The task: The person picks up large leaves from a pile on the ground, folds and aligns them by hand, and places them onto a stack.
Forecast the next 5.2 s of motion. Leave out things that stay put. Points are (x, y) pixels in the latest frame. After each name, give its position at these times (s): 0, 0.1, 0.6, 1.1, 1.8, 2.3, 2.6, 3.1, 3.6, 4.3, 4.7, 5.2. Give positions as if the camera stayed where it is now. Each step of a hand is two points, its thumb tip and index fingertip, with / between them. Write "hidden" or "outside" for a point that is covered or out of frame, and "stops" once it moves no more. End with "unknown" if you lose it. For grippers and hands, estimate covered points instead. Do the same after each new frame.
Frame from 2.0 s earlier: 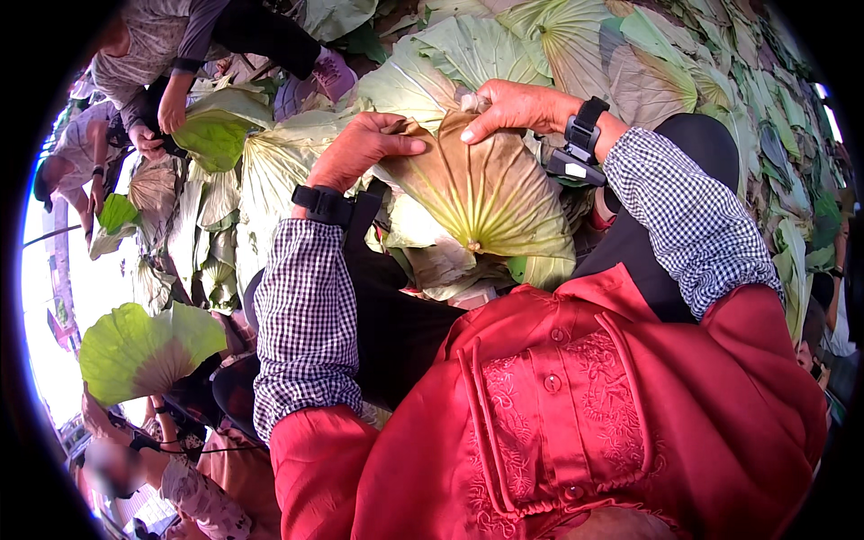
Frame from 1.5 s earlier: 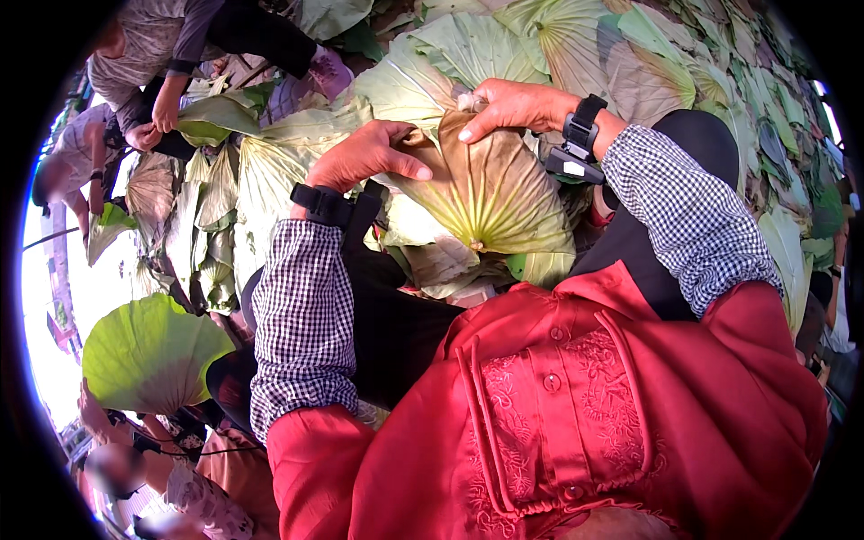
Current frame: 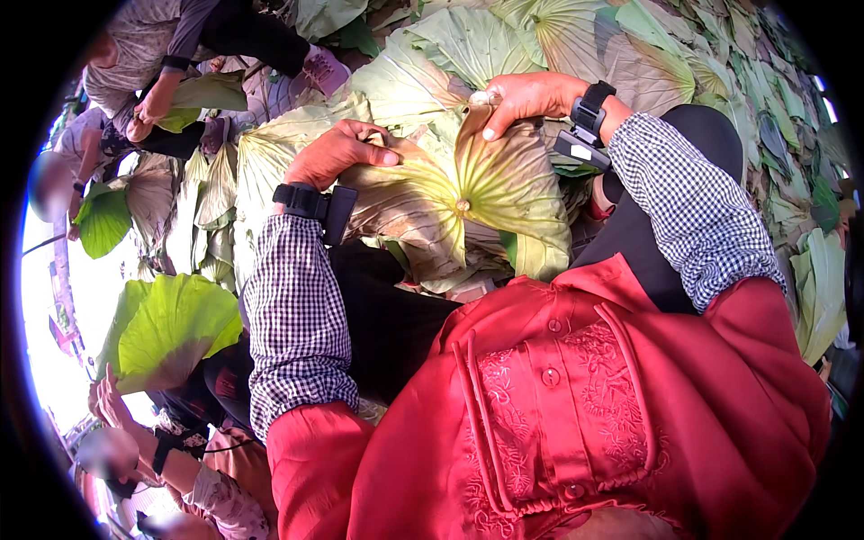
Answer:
pinkish-brown lotus leaf half: (408, 205) (407, 212) (424, 223) (427, 224) (440, 236) (433, 210) (411, 179) (359, 169) (387, 178) (357, 118) (382, 82) (321, 51)
green and brown lotus leaf half: (513, 189) (510, 187) (495, 168) (498, 155) (537, 196) (532, 171) (596, 94) outside outside (610, 16) outside (501, 49)
left hand: (393, 162)/(392, 147) (398, 162)/(395, 139) (450, 200)/(448, 158) (452, 187)/(454, 180) (468, 208)/(477, 193) (457, 167)/(457, 163) (409, 133)/(409, 130) (332, 119)/(323, 119) (373, 145)/(364, 138) (324, 95)/(310, 102) (270, 120)/(273, 111) (345, 102)/(345, 97)
right hand: (487, 139)/(479, 134) (484, 140)/(475, 135) (477, 126)/(467, 121) (492, 123)/(472, 101) (487, 208)/(478, 184) (478, 166)/(469, 152) (494, 91)/(491, 82) outside (549, 7)/outside (562, 21)/outside (550, 23)/outside (533, 80)/(539, 60)

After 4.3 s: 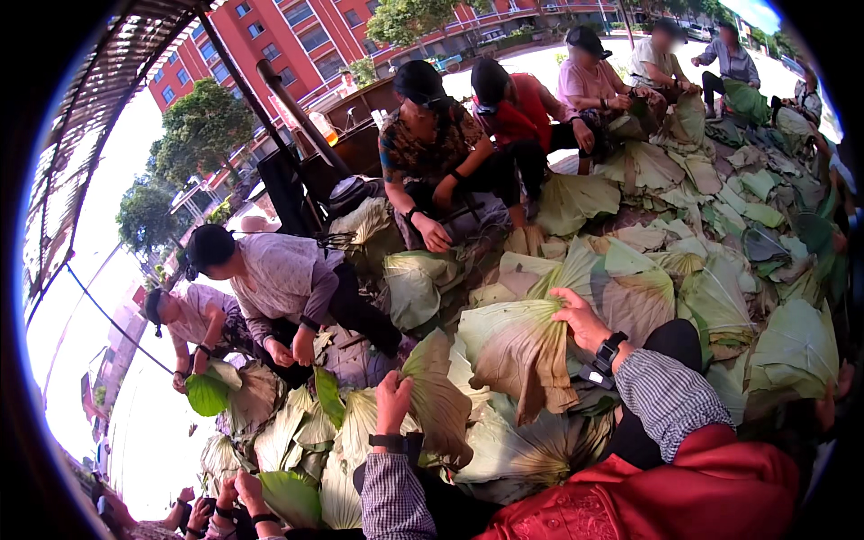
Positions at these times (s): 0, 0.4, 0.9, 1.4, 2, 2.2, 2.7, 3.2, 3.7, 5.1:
pinkish-brown lotus leaf half: (437, 398) (452, 376) (413, 349) (491, 393) (513, 395) (515, 396) (521, 402) (494, 389) (424, 372) (401, 380)
green and brown lotus leaf half: (520, 351) (509, 335) (506, 360) (526, 414) (526, 422) (526, 422) (526, 422) (526, 422) (503, 393) (479, 385)
left hand: (417, 382)/(407, 385) (382, 391)/(383, 385) (430, 386)/(429, 383) (483, 411)/(486, 407) (518, 428)/(522, 429) (522, 426)/(526, 427) (520, 439)/(531, 440) (491, 425)/(494, 424) (409, 392)/(416, 389) (397, 386)/(403, 383)
right hand: (554, 312)/(552, 292) (547, 317)/(540, 292) (553, 355)/(557, 337) (562, 403)/(561, 399) (552, 379)/(559, 380) (554, 395)/(557, 392) (574, 358)/(576, 353) (575, 353)/(577, 358) (552, 390)/(562, 378) (560, 366)/(562, 364)

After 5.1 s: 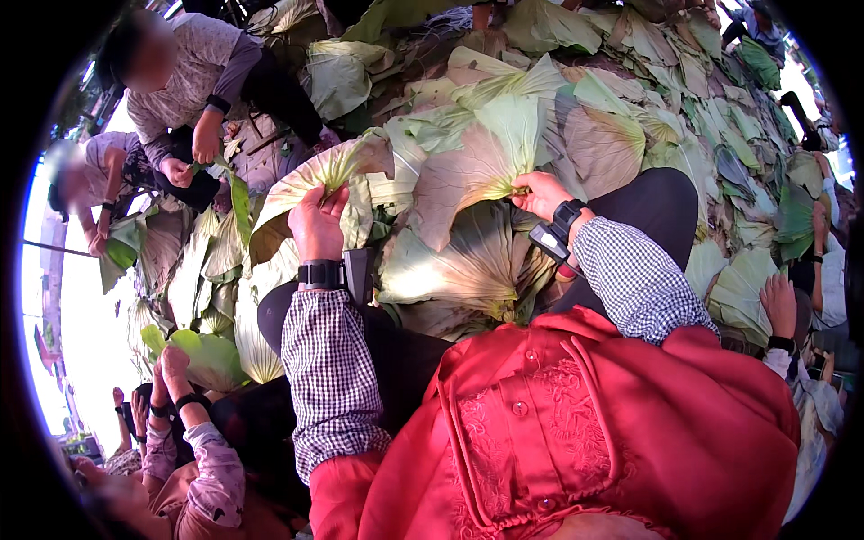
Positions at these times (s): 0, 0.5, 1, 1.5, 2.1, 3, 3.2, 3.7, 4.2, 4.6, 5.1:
pinkish-brown lotus leaf half: (321, 178) (392, 150) (460, 196) (454, 201) (452, 207) (394, 175) (381, 183) (343, 218) (379, 206) (378, 198) (382, 190)
green and brown lotus leaf half: (473, 165) (496, 189) (539, 186) (534, 187) (496, 190) (435, 198) (430, 204) (409, 253) (433, 257) (429, 236) (447, 235)
left hand: (316, 186)/(323, 182) (422, 204)/(430, 198) (447, 229)/(451, 231) (444, 238)/(439, 251) (442, 229)/(442, 227) (327, 202)/(340, 200) (327, 209)/(338, 207) (348, 220)/(344, 215) (424, 206)/(422, 200) (399, 206)/(394, 195) (391, 191)/(419, 186)
right hand: (514, 179)/(516, 179) (459, 235)/(456, 234) (466, 236)/(459, 238) (466, 235)/(461, 236) (498, 203)/(488, 203) (480, 188)/(468, 216) (472, 200)/(470, 210) (470, 223)/(474, 203) (429, 243)/(416, 202) (436, 195)/(435, 170) (422, 236)/(422, 202)

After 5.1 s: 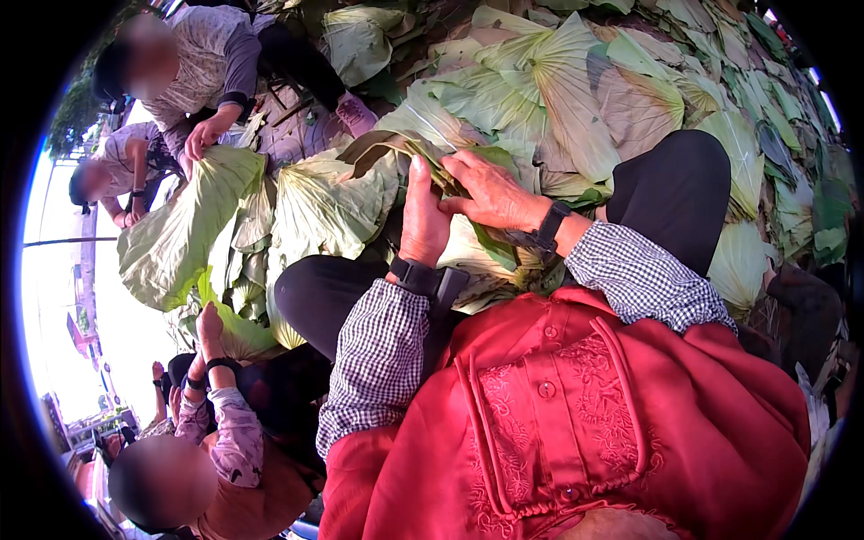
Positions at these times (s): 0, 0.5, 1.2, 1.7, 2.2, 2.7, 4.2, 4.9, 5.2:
pinkish-brown lotus leaf half: (405, 155) (511, 205) (439, 215) (385, 224) (333, 194) (342, 182) (447, 252) hidden hidden
green and brown lotus leaf half: (473, 202) (451, 132) (485, 153) (480, 179) (474, 209) (477, 187) (469, 178) (471, 204) (463, 209)
left hand: (413, 157)/(444, 150) (422, 165)/(414, 169) (447, 191)/(450, 202) (406, 205)/(419, 202) (324, 188)/(324, 180) (327, 183)/(328, 169) (514, 256)/(519, 261) (388, 140)/(398, 143) (402, 146)/(410, 150)
right hand: (449, 202)/(448, 166) (525, 108)/(520, 107) (543, 94)/(531, 93) (441, 235)/(427, 207) (530, 291)/(492, 261) (535, 173)/(524, 157) (487, 230)/(484, 228) (485, 271)/(489, 255) (517, 147)/(527, 144)

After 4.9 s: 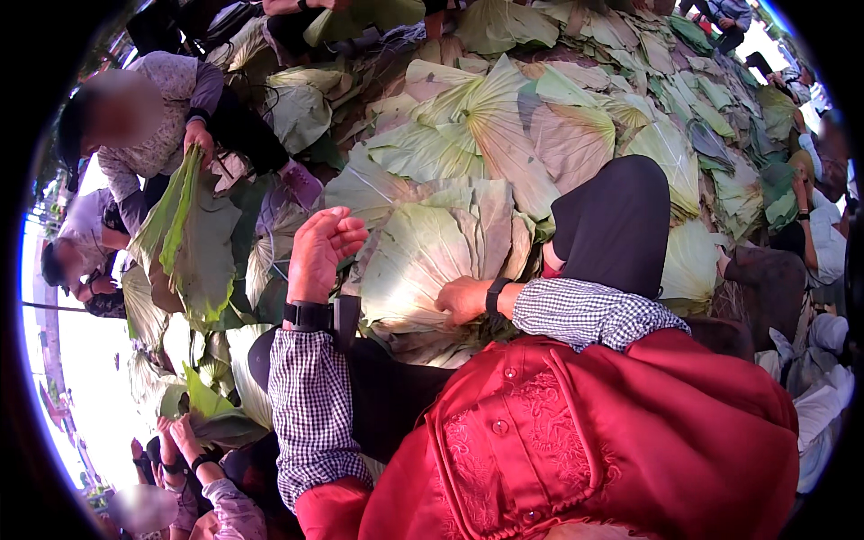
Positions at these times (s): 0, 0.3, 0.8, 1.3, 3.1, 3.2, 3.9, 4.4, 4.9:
folded tan and green lotus leaf: (510, 135) (510, 135) (510, 135) (492, 121) (306, 195) (308, 193) (287, 194) (296, 155) (360, 147)
pale green lotus leaf: hidden hidden hidden hidden (462, 297) (464, 296) (495, 138) (542, 151) (512, 105)
left hand: (337, 210)/(347, 212) (352, 215)/(360, 218) (389, 206)/(392, 212) (388, 204)/(388, 209) (313, 188)/(318, 193) (315, 188)/(320, 192) (285, 188)/(286, 194) (310, 186)/(309, 180) (408, 204)/(387, 179)
right hand: (447, 326)/(449, 309) (460, 198)/(470, 193) (545, 192)/(550, 195) (546, 116)/(546, 115) (472, 370)/(475, 365) (471, 371)/(473, 366) (528, 90)/(523, 93) (579, 93)/(580, 92) (408, 127)/(405, 103)

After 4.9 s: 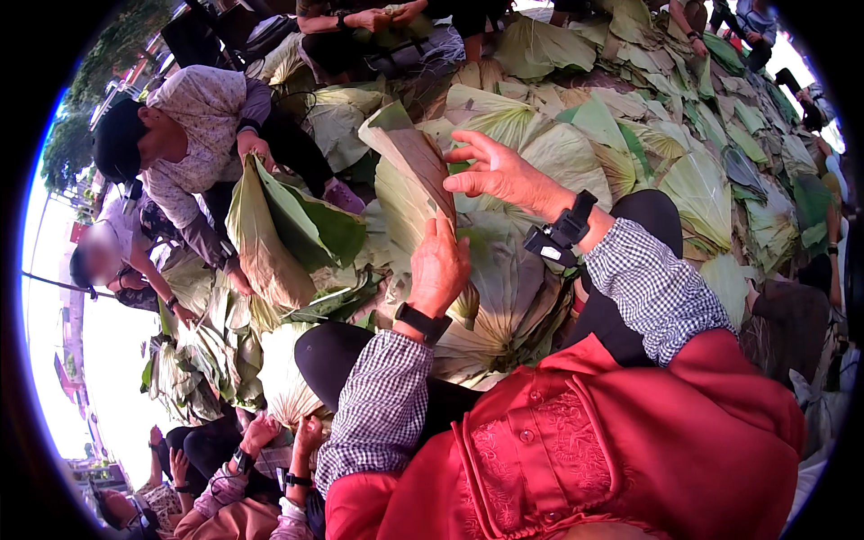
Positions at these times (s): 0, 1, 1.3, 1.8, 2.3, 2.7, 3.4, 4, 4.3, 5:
folded tan and green lotus leaf: (416, 189) (420, 254) (426, 263) (406, 245) (475, 242) (488, 264) (457, 283) (455, 283) stops
left hand: (456, 239)/(437, 215) (382, 219)/(395, 211) (381, 221)/(400, 211) (327, 233)/(334, 225) (459, 260)/(454, 240) (444, 250)/(447, 246) (437, 252)/(439, 248) (442, 248)/(446, 250) (438, 238)/(442, 244) (427, 234)/(432, 238)
right hand: (461, 174)/(457, 146) (449, 220)/(439, 204) (443, 223)/(438, 207) (471, 176)/(471, 179) (510, 170)/(512, 178) (520, 202)/(521, 198) (464, 250)/(457, 245) (450, 244)/(458, 244) (446, 238)/(453, 240) (453, 254)/(443, 246)

